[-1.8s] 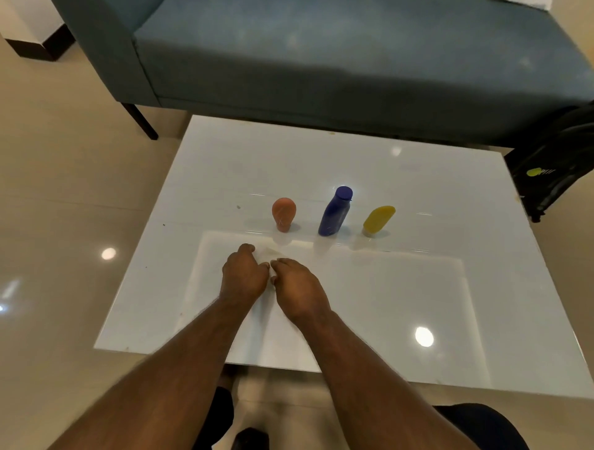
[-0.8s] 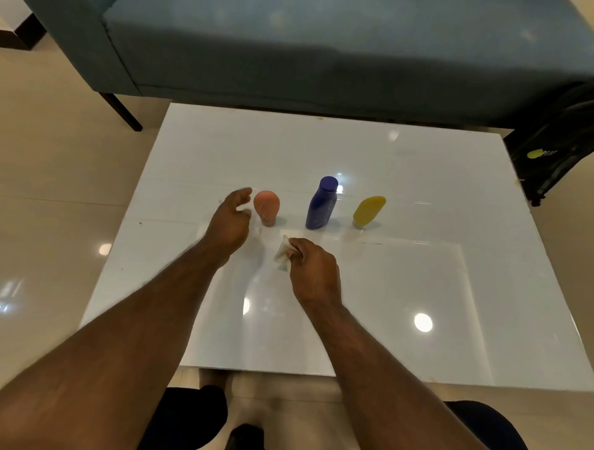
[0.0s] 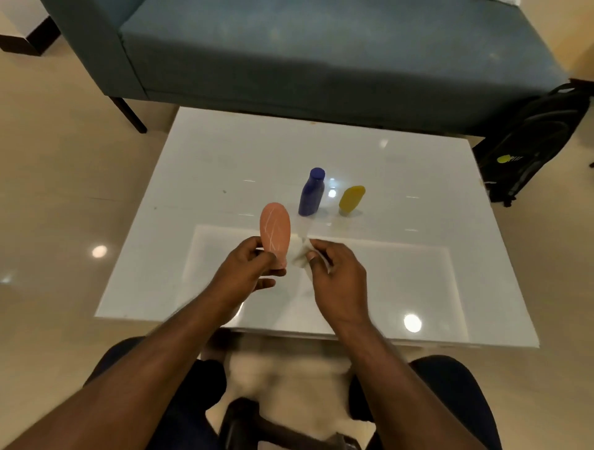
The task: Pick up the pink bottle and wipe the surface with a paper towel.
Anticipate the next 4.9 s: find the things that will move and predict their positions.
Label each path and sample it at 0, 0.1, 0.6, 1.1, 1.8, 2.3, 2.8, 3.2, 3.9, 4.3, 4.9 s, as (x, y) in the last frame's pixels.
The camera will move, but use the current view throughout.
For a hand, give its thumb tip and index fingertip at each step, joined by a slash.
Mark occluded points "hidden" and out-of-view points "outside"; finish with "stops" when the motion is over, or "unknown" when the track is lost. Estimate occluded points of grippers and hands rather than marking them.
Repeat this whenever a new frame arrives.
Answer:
pink bottle: (275, 233) (274, 249) (300, 395) (291, 390) (300, 398) (304, 396) (308, 393) (304, 397) (298, 395) (299, 393) (293, 389)
white paper towel: (302, 251) (309, 269) (332, 390) (331, 375) (302, 380) (315, 374) (328, 370) (313, 380) (302, 386) (315, 388) (301, 412)
left hand: (275, 252)/(273, 241) (273, 273)/(274, 261) (298, 446)/(297, 376) (287, 429)/(295, 364) (289, 431)/(300, 369) (292, 429)/(303, 368) (294, 428)/(305, 368) (295, 427)/(307, 370) (290, 424)/(303, 368) (291, 425)/(303, 367) (285, 425)/(298, 365)
right hand: (311, 252)/(312, 240) (320, 269)/(320, 252) (351, 375)/(341, 349) (346, 361)/(334, 333) (315, 388)/(305, 349) (322, 382)/(310, 350) (342, 362)/(329, 338) (319, 388)/(313, 352) (322, 391)/(308, 363) (331, 380)/(318, 359) (318, 406)/(306, 376)

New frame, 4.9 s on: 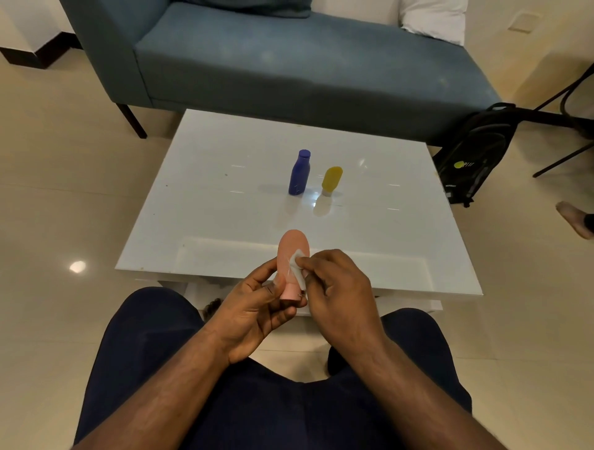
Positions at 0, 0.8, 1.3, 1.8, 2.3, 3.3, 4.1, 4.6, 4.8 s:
white paper towel: (297, 268) (292, 270) (287, 272) (296, 257) (287, 255) (303, 250) (304, 248) (286, 266) (301, 249)
left hand: (286, 282)/(293, 260) (283, 278)/(293, 262) (281, 274)/(293, 261) (285, 280)/(297, 267) (282, 278)/(294, 266) (275, 274)/(291, 266) (274, 276)/(293, 269) (277, 274)/(291, 262) (284, 277)/(294, 264)
right hand: (308, 269)/(300, 253) (303, 274)/(294, 255) (295, 283)/(286, 264) (302, 270)/(296, 246) (291, 280)/(285, 252) (311, 251)/(304, 236) (313, 249)/(304, 234) (292, 282)/(285, 260) (305, 254)/(300, 236)

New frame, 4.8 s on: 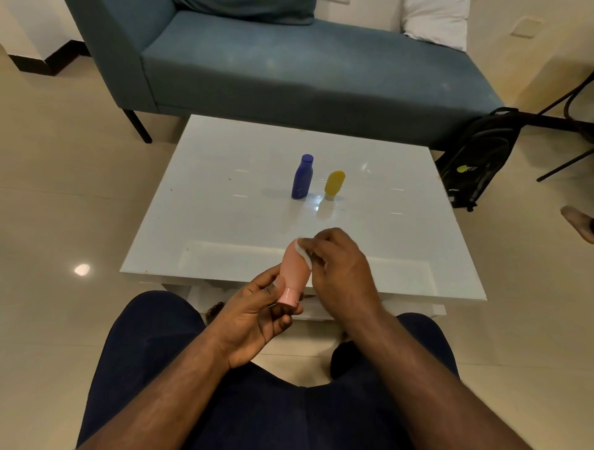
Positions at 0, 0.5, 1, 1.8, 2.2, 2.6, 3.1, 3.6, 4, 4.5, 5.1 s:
pink bottle: (295, 272) (291, 274) (291, 273) (287, 266) (284, 266) (283, 271) (283, 280) (278, 273) (277, 269) (278, 271) (281, 275)
white paper towel: (303, 253) (289, 259) (290, 267) (290, 272) (289, 268) (286, 270) (289, 256) (276, 269) (274, 274) (285, 268) (278, 267)
left hand: (287, 281)/(296, 268) (286, 281)/(297, 269) (284, 281)/(297, 269) (277, 278)/(293, 268) (274, 277)/(294, 269) (277, 278)/(290, 256) (279, 279)/(295, 278) (267, 271)/(292, 272) (263, 268)/(288, 270) (264, 267)/(290, 273) (273, 275)/(293, 276)
right hand: (308, 258)/(303, 240) (295, 283)/(290, 254) (302, 275)/(295, 253) (302, 274)/(295, 256) (301, 270)/(292, 253) (296, 272)/(285, 257) (299, 254)/(290, 240) (284, 277)/(276, 266) (284, 282)/(277, 270) (292, 275)/(286, 261) (287, 287)/(279, 267)

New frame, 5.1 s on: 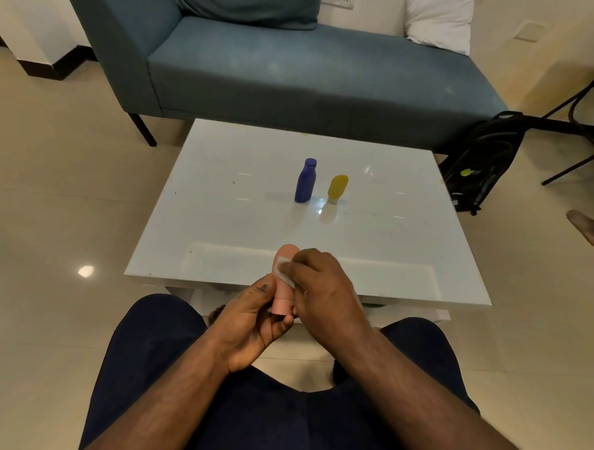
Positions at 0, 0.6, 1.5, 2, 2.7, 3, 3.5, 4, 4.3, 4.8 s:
white paper towel: (281, 271) (298, 247) (295, 259) (283, 279) (288, 277) (298, 253) (296, 257) (300, 261) (299, 261) (286, 274)
left hand: (276, 279)/(296, 280) (286, 288)/(298, 274) (281, 280)/(298, 277) (275, 276)/(293, 273) (274, 278)/(293, 273) (280, 284)/(296, 268) (300, 300)/(296, 264) (297, 299)/(298, 269) (286, 289)/(299, 271) (271, 279)/(291, 276)
right hand: (290, 291)/(282, 271) (309, 259)/(302, 240) (299, 273)/(294, 253) (291, 286)/(282, 273) (298, 284)/(288, 268) (308, 251)/(300, 241) (304, 257)/(293, 248) (305, 257)/(295, 246) (310, 260)/(298, 251) (299, 277)/(287, 268)

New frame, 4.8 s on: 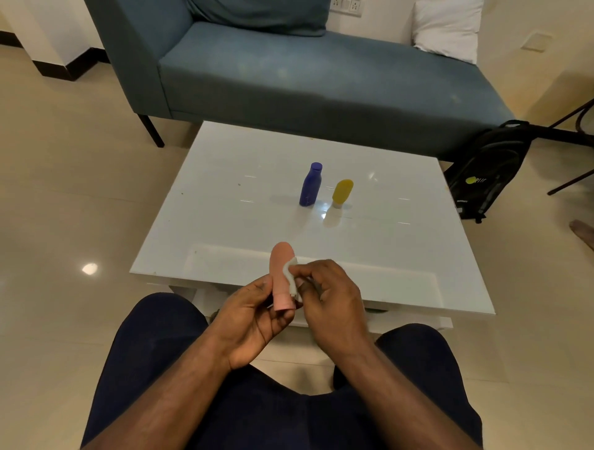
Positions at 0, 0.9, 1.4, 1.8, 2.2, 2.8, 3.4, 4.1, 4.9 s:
pink bottle: (282, 276) (284, 283) (290, 287) (288, 285) (290, 294) (280, 292) (287, 302) (273, 304) (278, 306)
white paper towel: (291, 276) (287, 290) (298, 278) (296, 274) (298, 270) (284, 292) (303, 274) (285, 283) (289, 280)
left hand: (274, 280)/(294, 279) (280, 282)/(288, 272) (285, 285)/(286, 271) (280, 280)/(288, 270) (283, 283)/(298, 274) (280, 278)/(290, 265) (300, 301)/(296, 275) (265, 268)/(295, 279) (275, 278)/(294, 281)
right hand: (303, 279)/(292, 270) (300, 289)/(289, 280) (305, 280)/(298, 270) (302, 272)/(295, 262) (305, 265)/(296, 255) (287, 293)/(277, 284) (309, 270)/(300, 261) (287, 294)/(278, 283) (291, 283)/(283, 273)

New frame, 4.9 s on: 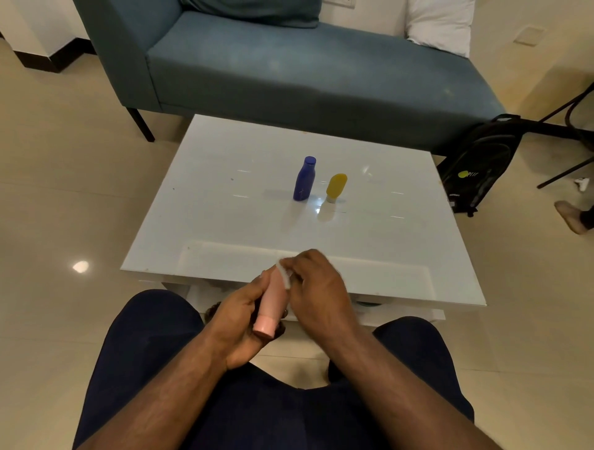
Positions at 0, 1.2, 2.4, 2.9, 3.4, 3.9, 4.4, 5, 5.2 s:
pink bottle: (273, 301) (272, 306) (256, 291) (259, 288) (257, 285) (265, 287) (261, 291) (257, 289) (257, 287)
white paper towel: (283, 275) (282, 286) (265, 295) (272, 291) (279, 292) (291, 292) (285, 299) (265, 302) (262, 299)
left hand: (270, 273)/(289, 276) (271, 266)/(285, 280) (260, 268)/(271, 282) (257, 268)/(269, 281) (260, 272)/(250, 268) (264, 276)/(253, 263) (269, 283)/(251, 267) (249, 269)/(264, 270) (249, 268)/(267, 273)
right hand: (286, 277)/(278, 267) (283, 277)/(276, 272) (283, 289)/(271, 283) (282, 287)/(273, 281) (290, 293)/(279, 282) (300, 286)/(288, 280) (289, 291)/(279, 289) (275, 302)/(263, 295) (275, 294)/(263, 286)

